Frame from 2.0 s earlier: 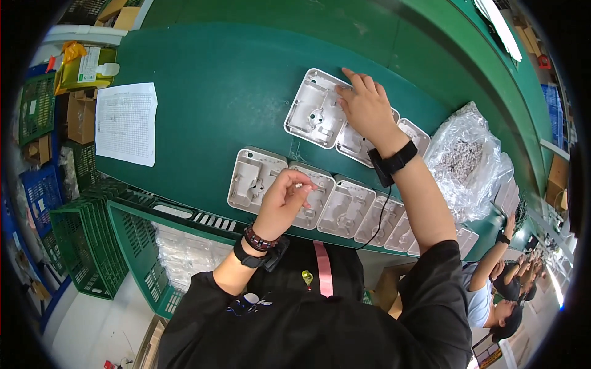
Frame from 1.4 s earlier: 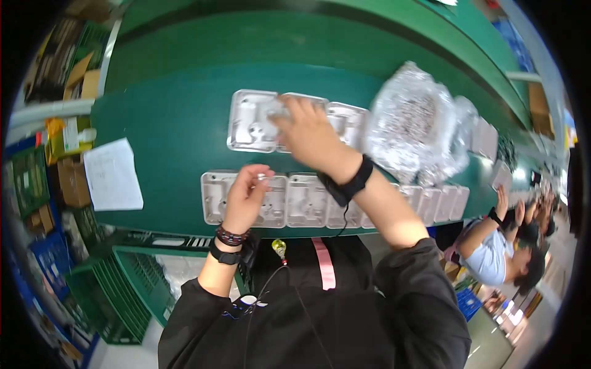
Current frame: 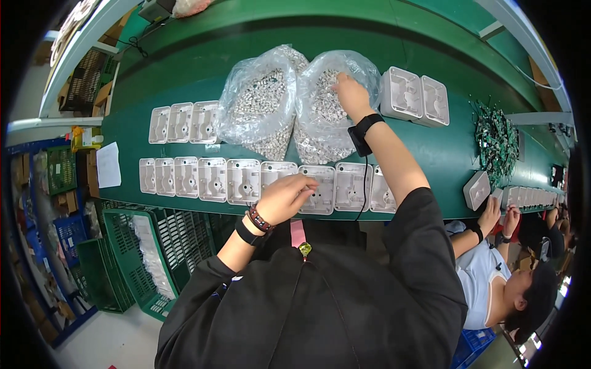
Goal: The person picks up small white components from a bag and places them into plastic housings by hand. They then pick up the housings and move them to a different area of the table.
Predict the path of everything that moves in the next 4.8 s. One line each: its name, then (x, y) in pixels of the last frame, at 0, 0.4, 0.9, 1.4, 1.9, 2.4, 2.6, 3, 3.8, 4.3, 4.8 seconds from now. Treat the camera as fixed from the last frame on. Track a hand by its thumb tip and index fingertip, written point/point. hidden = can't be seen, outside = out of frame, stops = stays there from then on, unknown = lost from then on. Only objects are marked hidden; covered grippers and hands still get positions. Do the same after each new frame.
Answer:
handful of small white components: hidden (339, 88) (293, 195) (288, 201) (345, 202) (364, 184) (351, 189) (332, 197) (360, 178) hidden hidden
left hand: (309, 191)/(313, 184) (289, 127)/(304, 128) (311, 163)/(322, 170) (298, 164)/(305, 175) (352, 163)/(359, 173) (363, 160)/(366, 180) (348, 164)/(353, 187) (329, 174)/(333, 190) (350, 151)/(358, 153) (381, 185)/(385, 191) (381, 214)/(377, 212)
right hand: (336, 86)/(338, 78) (329, 94)/(336, 88) (290, 199)/(295, 187) (275, 205)/(276, 198) (337, 209)/(342, 200) (424, 149)/(423, 141) (389, 106)/(386, 97) (365, 78)/(354, 76) (367, 175)/(359, 164) (392, 195)/(391, 167) (384, 216)/(386, 205)

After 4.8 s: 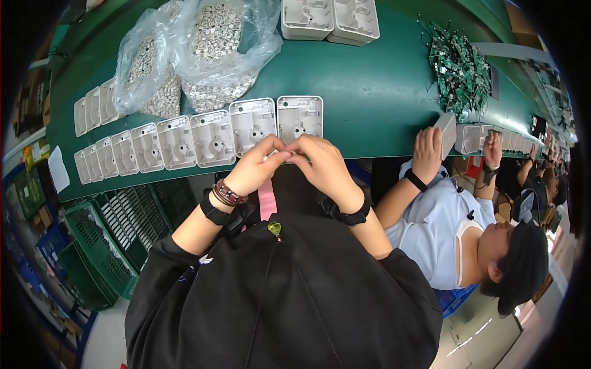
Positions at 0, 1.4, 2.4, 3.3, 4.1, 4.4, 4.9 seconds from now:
left hand: (287, 154)/(286, 153) (270, 134)/(259, 105) (251, 136)/(258, 145) (231, 131)/(237, 125) (190, 138)/(195, 144) (190, 147)/(194, 150) (215, 163)/(215, 148)
right hand: (291, 157)/(290, 143) (276, 124)/(270, 118) (257, 128)/(256, 122) (258, 101)/(249, 99) (203, 142)/(203, 139) (199, 141)/(199, 136) (218, 119)/(217, 118)

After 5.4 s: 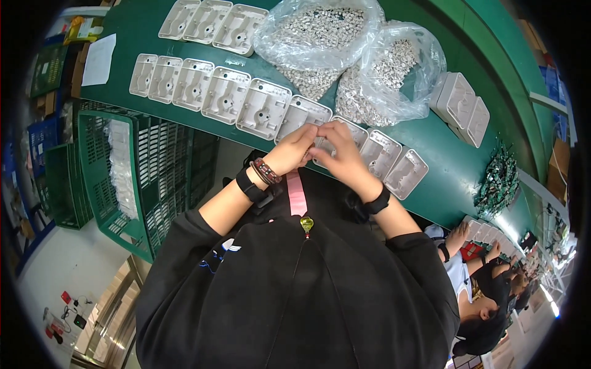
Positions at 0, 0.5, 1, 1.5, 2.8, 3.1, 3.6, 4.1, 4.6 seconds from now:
left hand: (313, 130)/(322, 137) (281, 97)/(295, 112) (248, 126)/(250, 122) (256, 122)/(259, 120) (296, 143)/(286, 157) (291, 139)/(287, 151) (277, 137)/(291, 124) (274, 113)/(287, 105) (255, 91)/(272, 110)
right hand: (317, 147)/(318, 136) (270, 133)/(278, 119) (256, 119)/(259, 123) (419, 53)/(429, 59) (298, 154)/(299, 146) (305, 148)/(303, 139) (308, 107)/(305, 104) (295, 107)/(294, 99) (255, 118)/(257, 113)

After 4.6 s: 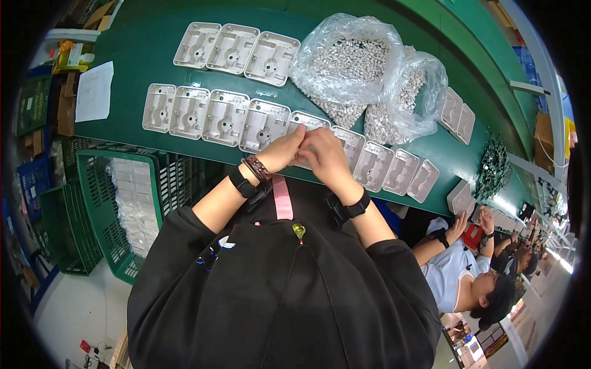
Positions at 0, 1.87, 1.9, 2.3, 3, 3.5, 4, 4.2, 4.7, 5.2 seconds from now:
left hand: (303, 124)/(313, 141) (286, 133)/(278, 130) (286, 132)/(279, 129) (258, 107)/(284, 118) (261, 150)/(262, 161) (251, 131)/(249, 135) (252, 135)/(244, 128) (247, 127)/(239, 122) (259, 133)/(253, 127) (203, 140)/(201, 135)
right hand: (304, 150)/(306, 146) (313, 122)/(304, 118) (314, 122)/(305, 118) (271, 143)/(270, 134) (264, 162)/(267, 154) (265, 118)/(265, 113) (272, 111)/(268, 109) (276, 108)/(268, 105) (270, 108)/(265, 105) (268, 109)/(264, 107)

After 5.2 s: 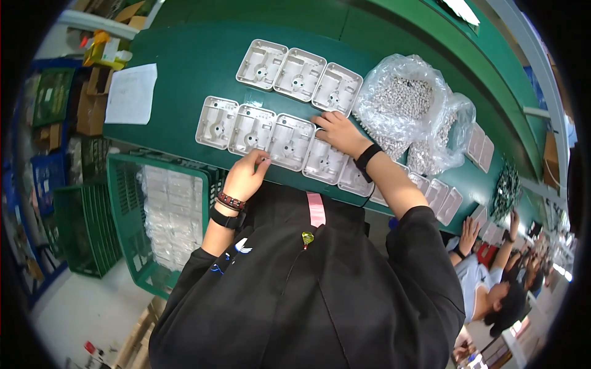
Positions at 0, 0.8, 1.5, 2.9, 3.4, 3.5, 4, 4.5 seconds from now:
left hand: (267, 163)/(264, 157) (232, 147)/(231, 142) (257, 162)/(256, 155) (271, 120)/(277, 126) (279, 157)/(276, 168) (276, 157)/(273, 169) (281, 138)/(278, 147) (276, 148)/(269, 141)
right hand: (325, 137)/(321, 135) (333, 141)/(327, 136) (339, 146)/(330, 139) (281, 158)/(282, 148) (280, 162)/(279, 157) (277, 162)/(277, 157) (289, 143)/(290, 139) (296, 129)/(294, 127)

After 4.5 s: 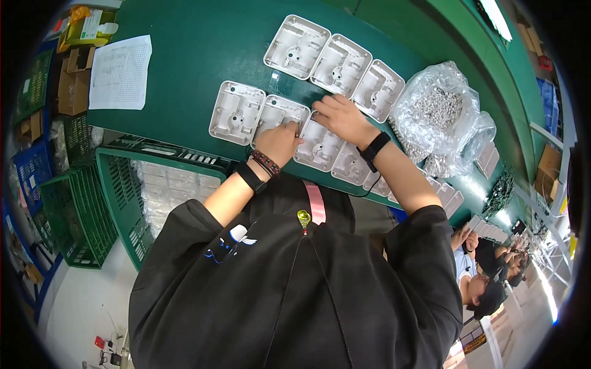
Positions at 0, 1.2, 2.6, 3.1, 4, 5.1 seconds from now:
left hand: (301, 140)/(294, 132) (284, 128)/(287, 142) (264, 118)/(255, 111) (267, 124)/(259, 116) (268, 124)/(260, 117) (263, 122)/(258, 111)
right hand: (327, 123)/(324, 120) (294, 137)/(296, 134) (296, 100)/(286, 98) (287, 105)/(280, 102) (286, 103)/(281, 100) (294, 108)/(286, 101)

